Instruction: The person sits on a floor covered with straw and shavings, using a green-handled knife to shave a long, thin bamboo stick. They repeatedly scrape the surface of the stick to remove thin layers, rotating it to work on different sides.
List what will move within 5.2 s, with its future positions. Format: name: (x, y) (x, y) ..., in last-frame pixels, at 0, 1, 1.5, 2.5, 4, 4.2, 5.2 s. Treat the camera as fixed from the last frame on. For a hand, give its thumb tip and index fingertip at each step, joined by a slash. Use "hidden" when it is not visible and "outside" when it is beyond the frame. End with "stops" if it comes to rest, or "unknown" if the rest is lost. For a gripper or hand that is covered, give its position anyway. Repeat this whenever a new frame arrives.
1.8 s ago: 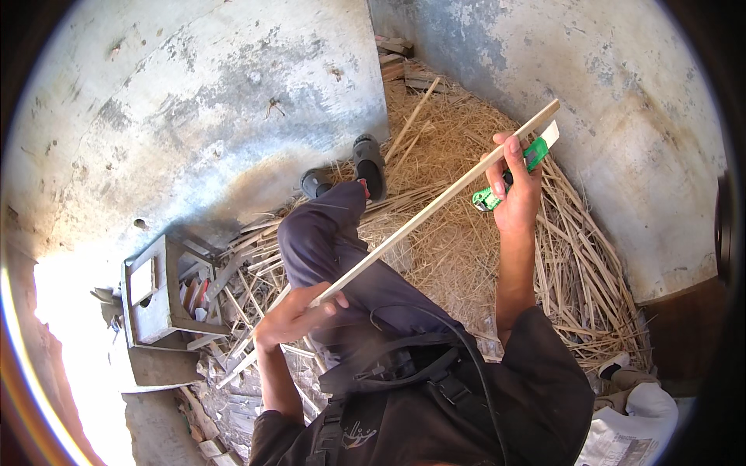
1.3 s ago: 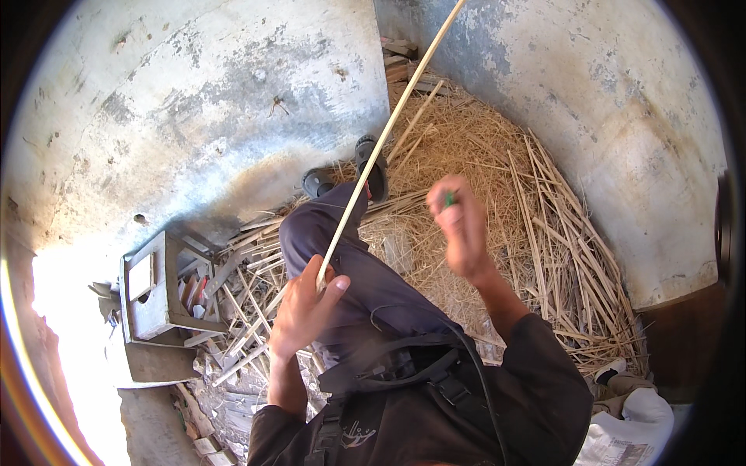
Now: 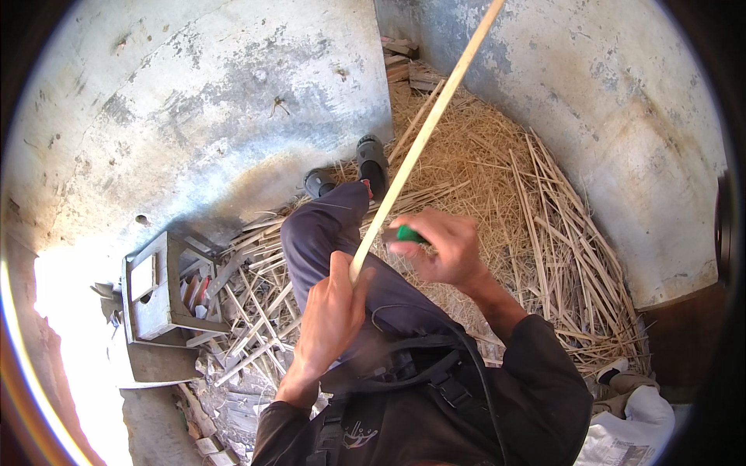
long thin bamboo stick: (406, 171) (409, 178) (409, 179) (412, 199) (395, 201) (392, 187) (417, 189)
green utility knife: (407, 234) (401, 245) (427, 216) (470, 167) (491, 155) (462, 181) (448, 186)
left hand: (368, 273)/(351, 271) (370, 279)/(350, 274) (364, 282)/(349, 281) (362, 302)/(347, 301) (356, 307)/(340, 299) (355, 291)/(345, 287) (358, 281)/(371, 286)
right hand: (391, 243)/(399, 222) (388, 261)/(393, 234) (410, 225)/(416, 205) (453, 168)/(456, 157) (479, 137)/(471, 146) (480, 147)/(434, 157) (418, 181)/(405, 176)

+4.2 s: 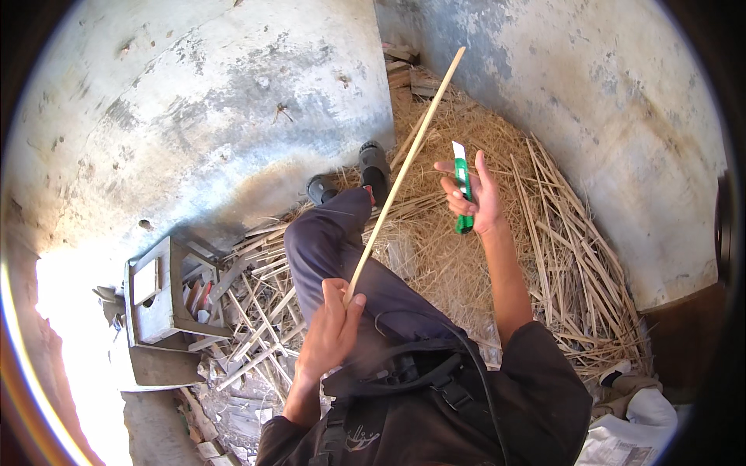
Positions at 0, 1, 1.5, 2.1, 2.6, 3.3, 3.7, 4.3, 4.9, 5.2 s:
long thin bamboo stick: (394, 193) (419, 195) (428, 201) (410, 190) (415, 186) (412, 187) (411, 183) (405, 190) (408, 188) (415, 190)
green utility knife: (463, 186) (449, 191) (467, 193) (437, 228) (396, 267) (395, 268) (396, 263) (431, 207) (427, 214) (436, 213)
left hand: (357, 296)/(348, 292) (361, 286)/(373, 291) (364, 289)/(363, 274) (364, 288)/(342, 266) (371, 288)/(346, 265) (370, 287)/(354, 269) (367, 288)/(353, 271) (359, 291)/(346, 278) (362, 296)/(352, 269) (364, 301)/(355, 274)
right hand: (480, 153)/(435, 163) (419, 187)/(407, 182) (437, 187)/(425, 175) (420, 244)/(421, 219) (379, 286)/(388, 258) (379, 286)/(388, 257) (381, 272)/(395, 248) (408, 212)/(420, 199) (410, 224)/(422, 205) (422, 214)/(433, 199)

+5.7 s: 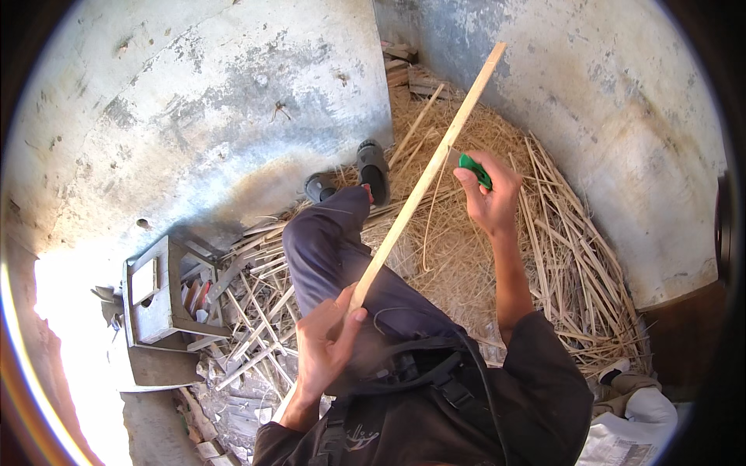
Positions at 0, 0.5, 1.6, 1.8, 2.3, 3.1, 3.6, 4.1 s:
long thin bamboo stick: (414, 200) (406, 210) (368, 205) (368, 195) (404, 179) (407, 167) (402, 168) (397, 167)
green utility knife: (471, 168) (486, 132) (498, 151) (492, 153) (445, 198) (394, 264) stops
left hand: (363, 309)/(353, 285) (359, 311)/(350, 290) (322, 303)/(341, 304) (319, 300)/(345, 305) (333, 290)/(363, 298) (339, 277)/(367, 290) (344, 278)/(360, 284) (337, 274)/(358, 284)
right hand: (456, 168)/(461, 160) (473, 126)/(474, 124) (482, 150)/(493, 148) (480, 149)/(479, 151) (438, 202)/(429, 184) (382, 279)/(384, 254) stops

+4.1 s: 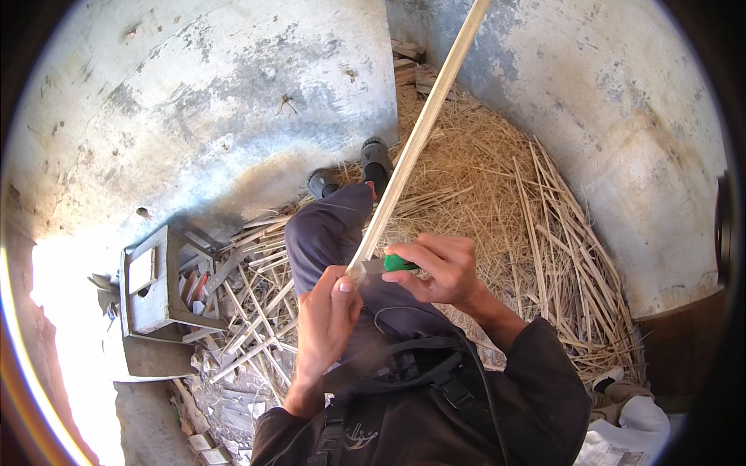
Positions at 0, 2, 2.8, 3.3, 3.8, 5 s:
long thin bamboo stick: (406, 165) (404, 169) (412, 171) (415, 173) (403, 176) (405, 194)
green utility knife: (395, 263) (421, 219) (413, 234) (421, 231) (409, 231) (432, 212)
left hand: (341, 272)/(362, 282) (342, 280)/(353, 292) (360, 271)/(360, 291) (363, 278)/(362, 297) (357, 280)/(357, 300) (350, 301)/(352, 320)
right hand: (383, 278)/(393, 249) (407, 226)/(420, 210) (398, 246)/(407, 223) (403, 241)/(419, 217) (398, 239)/(411, 220) (413, 221)/(423, 204)

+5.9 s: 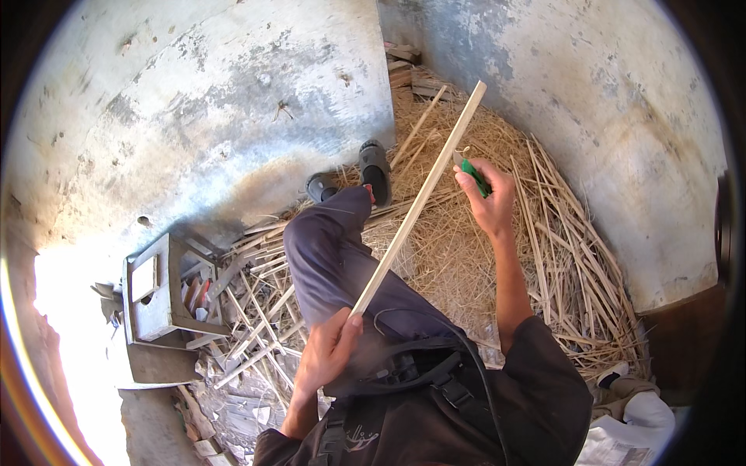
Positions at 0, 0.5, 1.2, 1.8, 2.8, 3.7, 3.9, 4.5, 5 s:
long thin bamboo stick: (411, 216) (416, 204) (421, 199) (417, 206) (403, 226) (403, 199) (418, 205) (439, 209) (436, 194)
green utility knife: (472, 174) (444, 208) (435, 221) (445, 202) (481, 144) (453, 189) (461, 185) (500, 179) (420, 257)
left hand: (357, 317)/(355, 333) (356, 307)/(357, 329) (357, 300)/(360, 330) (352, 306)/(354, 335) (344, 315)/(345, 344) (356, 285)/(362, 303) (367, 291)/(369, 298) (356, 301)/(362, 295) (370, 292)/(362, 276)
right hand: (457, 174)/(459, 171) (426, 217)/(434, 201) (419, 228)/(429, 213) (430, 209)/(438, 194) (468, 142)/(469, 136) (443, 177)/(427, 169) (438, 176)/(425, 176) (493, 161)/(472, 155) (405, 273)/(414, 246)

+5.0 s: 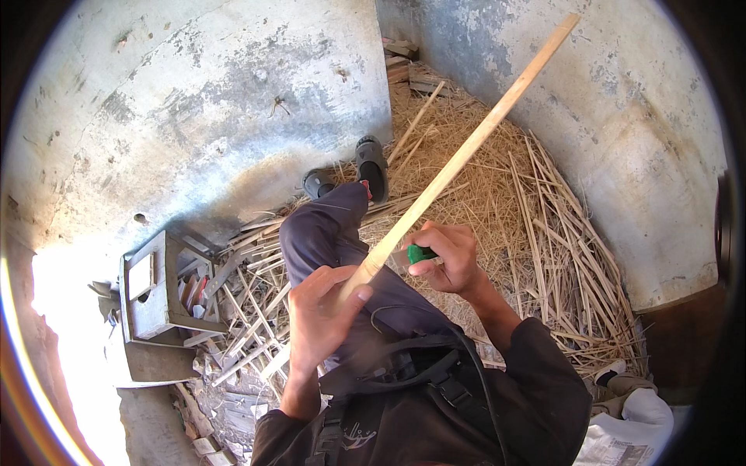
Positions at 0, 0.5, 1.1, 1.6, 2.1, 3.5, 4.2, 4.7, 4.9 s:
long thin bamboo stick: (434, 190) (433, 184) (423, 179) (425, 180) (431, 178) (431, 208) (430, 183) (407, 164) (413, 167)
green utility knife: (417, 254) (410, 259) (420, 239) (420, 240) (416, 243) (475, 189) (469, 191) (401, 246) (400, 247)
left hand: (367, 290)/(359, 274) (373, 288)/(357, 266) (370, 292)/(362, 273) (369, 292)/(367, 267) (371, 292)/(369, 270) (370, 307)/(357, 286) (373, 283)/(375, 285) (353, 268)/(363, 273) (362, 271)/(367, 272)
right hand: (402, 271)/(411, 243) (394, 277)/(403, 248) (398, 258)/(411, 231) (403, 255)/(414, 230) (397, 256)/(413, 233) (445, 186)/(434, 178) (442, 186)/(429, 171) (394, 260)/(393, 230) (391, 262)/(390, 231)

